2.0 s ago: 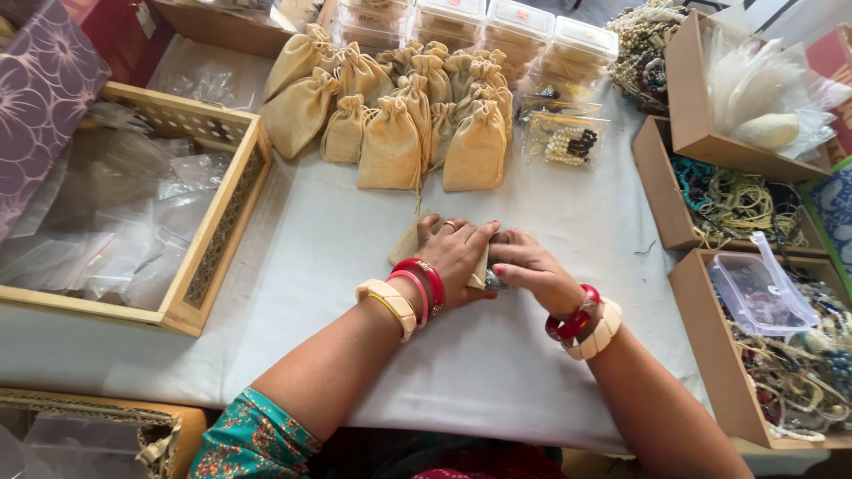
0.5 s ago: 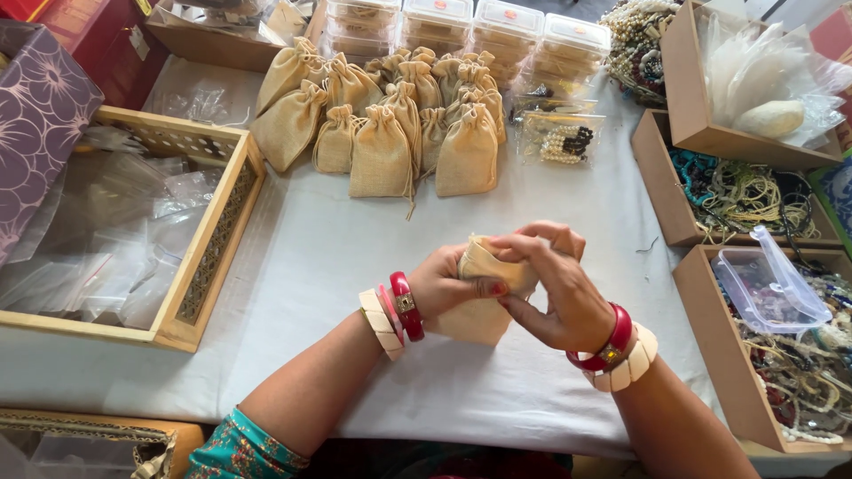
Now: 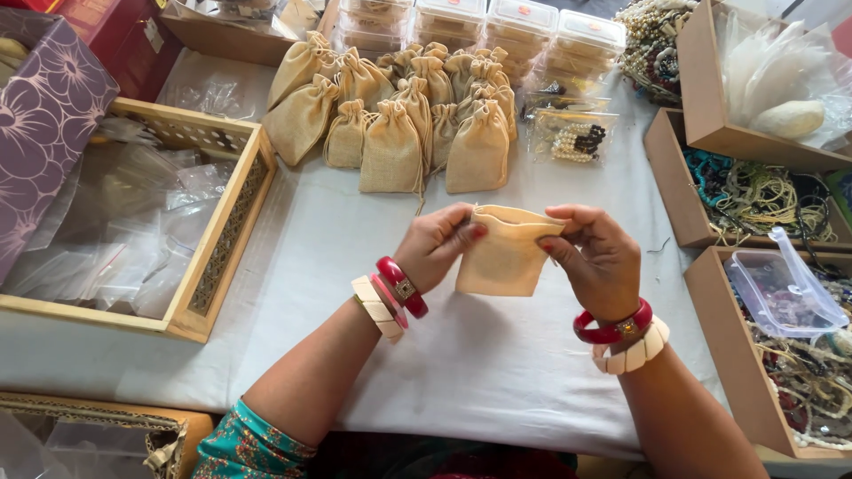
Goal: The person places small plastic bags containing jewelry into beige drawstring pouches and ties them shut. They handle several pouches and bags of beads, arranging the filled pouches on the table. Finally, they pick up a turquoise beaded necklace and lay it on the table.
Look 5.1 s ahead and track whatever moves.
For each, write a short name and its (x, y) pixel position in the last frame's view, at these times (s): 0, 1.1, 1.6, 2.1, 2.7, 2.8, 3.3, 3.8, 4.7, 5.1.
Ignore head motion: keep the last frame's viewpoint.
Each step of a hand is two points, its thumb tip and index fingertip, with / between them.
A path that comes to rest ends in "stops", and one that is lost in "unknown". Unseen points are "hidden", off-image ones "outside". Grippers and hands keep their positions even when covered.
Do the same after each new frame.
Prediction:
beige drawstring pouch: (503, 251) (496, 210) (485, 235) (338, 147) (316, 132) (316, 135) (293, 136) stops
left hand: (481, 230)/(489, 219) (432, 186)/(407, 193) (489, 251)/(493, 221) (332, 138)/(289, 94) (297, 139)/(282, 101) (298, 143)/(283, 107) (261, 121)/(244, 91) outside outside outside
right hand: (542, 245)/(547, 216) (591, 192)/(581, 197) (582, 218)/(572, 207) (530, 218)/(522, 207) (518, 227)/(513, 213) (517, 228)/(512, 215) (496, 221)/(491, 209) (492, 223)/(487, 209) stops

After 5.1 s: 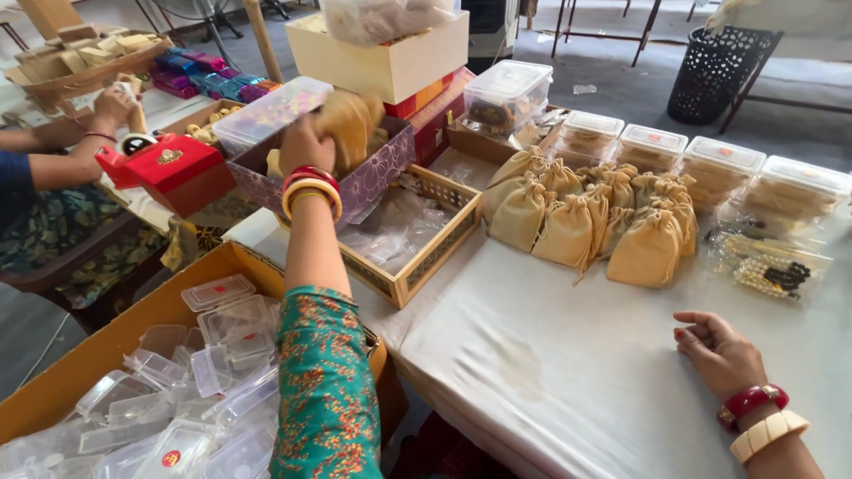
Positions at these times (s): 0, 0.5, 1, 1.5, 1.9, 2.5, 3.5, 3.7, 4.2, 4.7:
beige drawstring pouch: (346, 128) (474, 150) (500, 289) (478, 295) (486, 295) (450, 197) (449, 209) (455, 212) (452, 196) (484, 216)
bunch of flat beige drawstring pouches: (346, 133) (484, 154) (528, 323) (528, 323) (528, 323) (512, 289) (454, 296) (450, 304) (443, 289) (449, 320)
left hand: (327, 143)/(319, 130) (453, 140)/(458, 122) (517, 289)/(519, 247) (512, 309)/(507, 283) (508, 292)/(490, 274) (445, 174)/(440, 166) (451, 176)/(447, 171) (459, 181)/(455, 175) (447, 165)/(444, 161) (486, 184)/(484, 177)
right hand: (680, 333)/(679, 319) (677, 332)/(675, 319) (669, 327)/(671, 313) (660, 328)/(662, 315) (584, 327)/(604, 311) (549, 263)/(556, 246) (463, 344)/(447, 314) (486, 295)/(493, 281) (471, 264)/(476, 257) (472, 306)/(500, 293)

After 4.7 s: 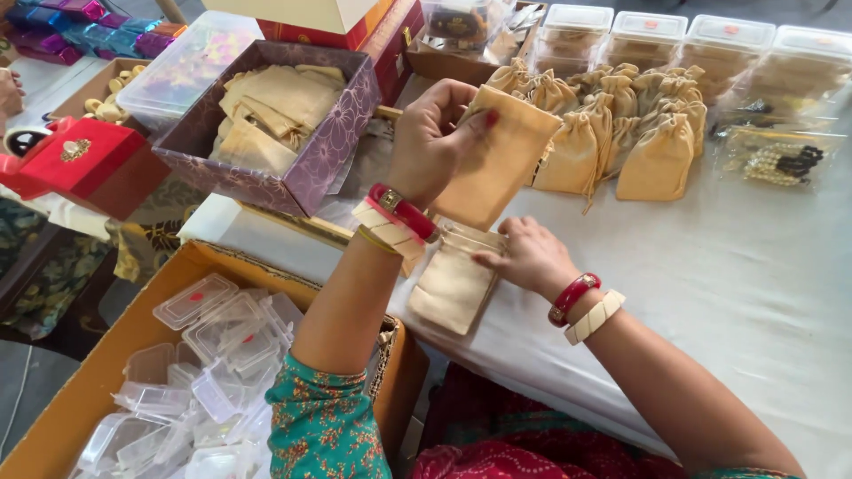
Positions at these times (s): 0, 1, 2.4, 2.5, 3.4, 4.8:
beige drawstring pouch: (495, 157) (661, 210) (670, 254) (673, 238) (648, 215) (587, 226)
bunch of flat beige drawstring pouches: (457, 279) (464, 259) stops
plastic bag of white and black beads: (779, 160) (779, 160) (779, 160) (779, 160) (778, 159) (651, 242)
left hand: (490, 114)/(485, 104) (660, 205)/(652, 197) (643, 304)/(715, 233) (659, 299)/(714, 223) (676, 262)/(669, 199) (646, 220)/(647, 209)
right hand: (477, 256)/(503, 236) (653, 234)/(666, 214) (676, 271)/(675, 263) (683, 268)/(681, 263) (797, 171)/(791, 165) (669, 241)/(664, 219)

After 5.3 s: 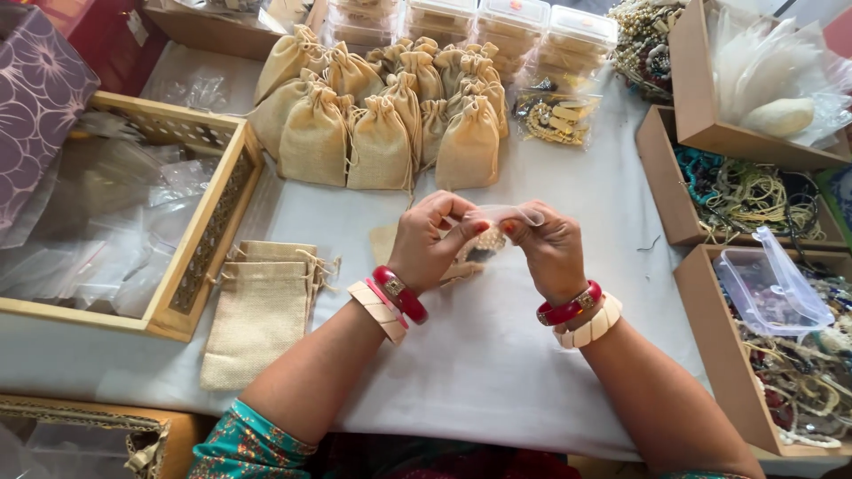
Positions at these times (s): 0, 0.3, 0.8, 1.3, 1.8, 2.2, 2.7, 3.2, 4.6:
beige drawstring pouch: (410, 253) (410, 253) (410, 253) (410, 253) (410, 253) (410, 253) (410, 253) (431, 245) (470, 263)
plastic bag of white and black beads: (490, 234) (486, 241) (492, 228) (483, 229) (473, 226) (498, 226) (499, 203) (528, 217) (497, 263)
left hand: (483, 223)/(473, 217) (495, 227)/(484, 208) (477, 221)/(472, 212) (475, 228)/(457, 239) (459, 209)/(448, 201) (487, 226)/(483, 200) (484, 221)/(474, 205) (453, 252)/(469, 224) (449, 225)/(455, 224)
right hand: (508, 223)/(500, 222) (504, 228)/(500, 225) (509, 220)/(509, 212) (502, 219)/(496, 233) (483, 240)/(487, 215) (518, 225)/(511, 190) (509, 225)/(504, 191) (535, 214)/(519, 207) (484, 251)/(475, 244)

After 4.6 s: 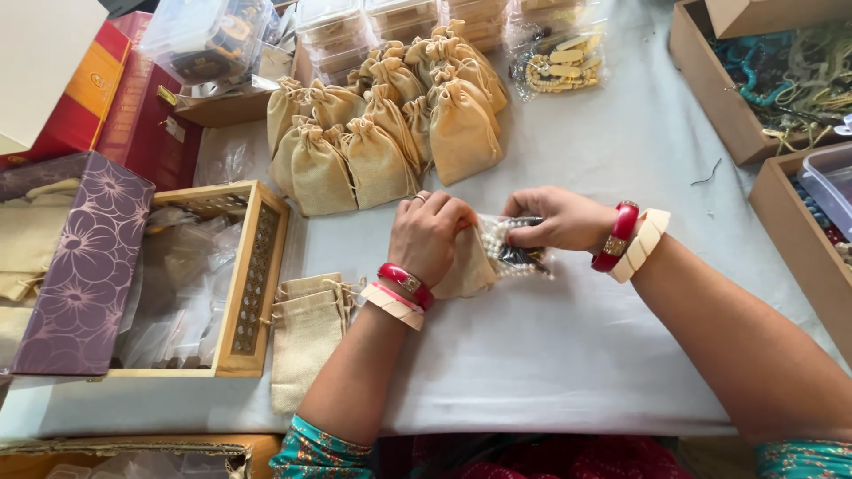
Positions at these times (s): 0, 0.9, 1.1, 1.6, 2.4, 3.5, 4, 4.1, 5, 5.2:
beige drawstring pouch: (461, 263) (461, 288) (459, 284) (451, 283) (409, 254) (408, 198) (430, 204) (430, 204) (410, 235) (423, 248)
plastic bag of white and black beads: (513, 249) (519, 269) (517, 267) (509, 265) (507, 242) (514, 228) (509, 231) (506, 232) (497, 219) (495, 227)
left hand: (463, 222)/(467, 220) (472, 240)/(477, 240) (464, 236)/(469, 236) (490, 239)/(491, 234) (522, 282)/(496, 186) (476, 218)/(473, 202) (494, 222)/(484, 226) (488, 220)/(480, 222) (495, 228)/(491, 226) (465, 206)/(454, 198)
right hand: (508, 237)/(502, 231) (508, 261)/(494, 255) (506, 256)/(493, 251) (493, 248)/(493, 240) (498, 226)/(493, 207) (506, 215)/(510, 215) (520, 220)/(505, 221) (519, 221)/(505, 216) (514, 217)/(499, 218) (505, 229)/(502, 236)

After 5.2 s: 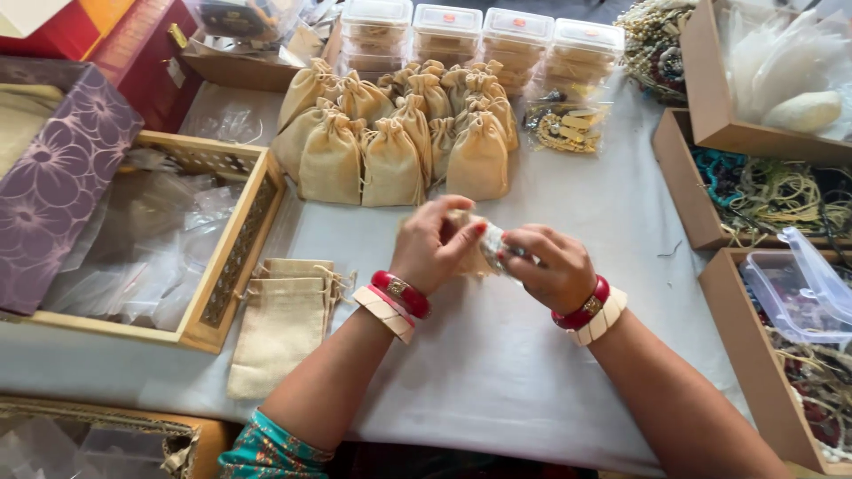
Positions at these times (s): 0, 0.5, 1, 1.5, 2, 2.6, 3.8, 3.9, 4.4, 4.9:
beige drawstring pouch: (463, 247) (459, 256) (437, 233) (476, 226) (486, 236) (526, 290) (491, 290) (489, 289) (477, 252) (490, 227)
plastic bag of white and black beads: (501, 247) (489, 239) (495, 240) (490, 227) (491, 235) hidden hidden hidden hidden hidden
left hand: (477, 222)/(465, 212) (464, 217)/(457, 220) (479, 221)/(471, 224) (473, 216)/(474, 217) (463, 209)/(467, 220) (497, 231)/(490, 225) (500, 242)/(497, 238) (497, 241)/(492, 237) (434, 188)/(448, 178) (467, 228)/(458, 192)
right hand: (508, 252)/(507, 258) (487, 253)/(499, 226) (482, 249)/(497, 234) (489, 257)/(505, 229) (510, 253)/(514, 251) (544, 244)/(549, 240) (511, 307)/(499, 292) (514, 309)/(504, 294) (547, 231)/(533, 214) (563, 224)/(556, 221)

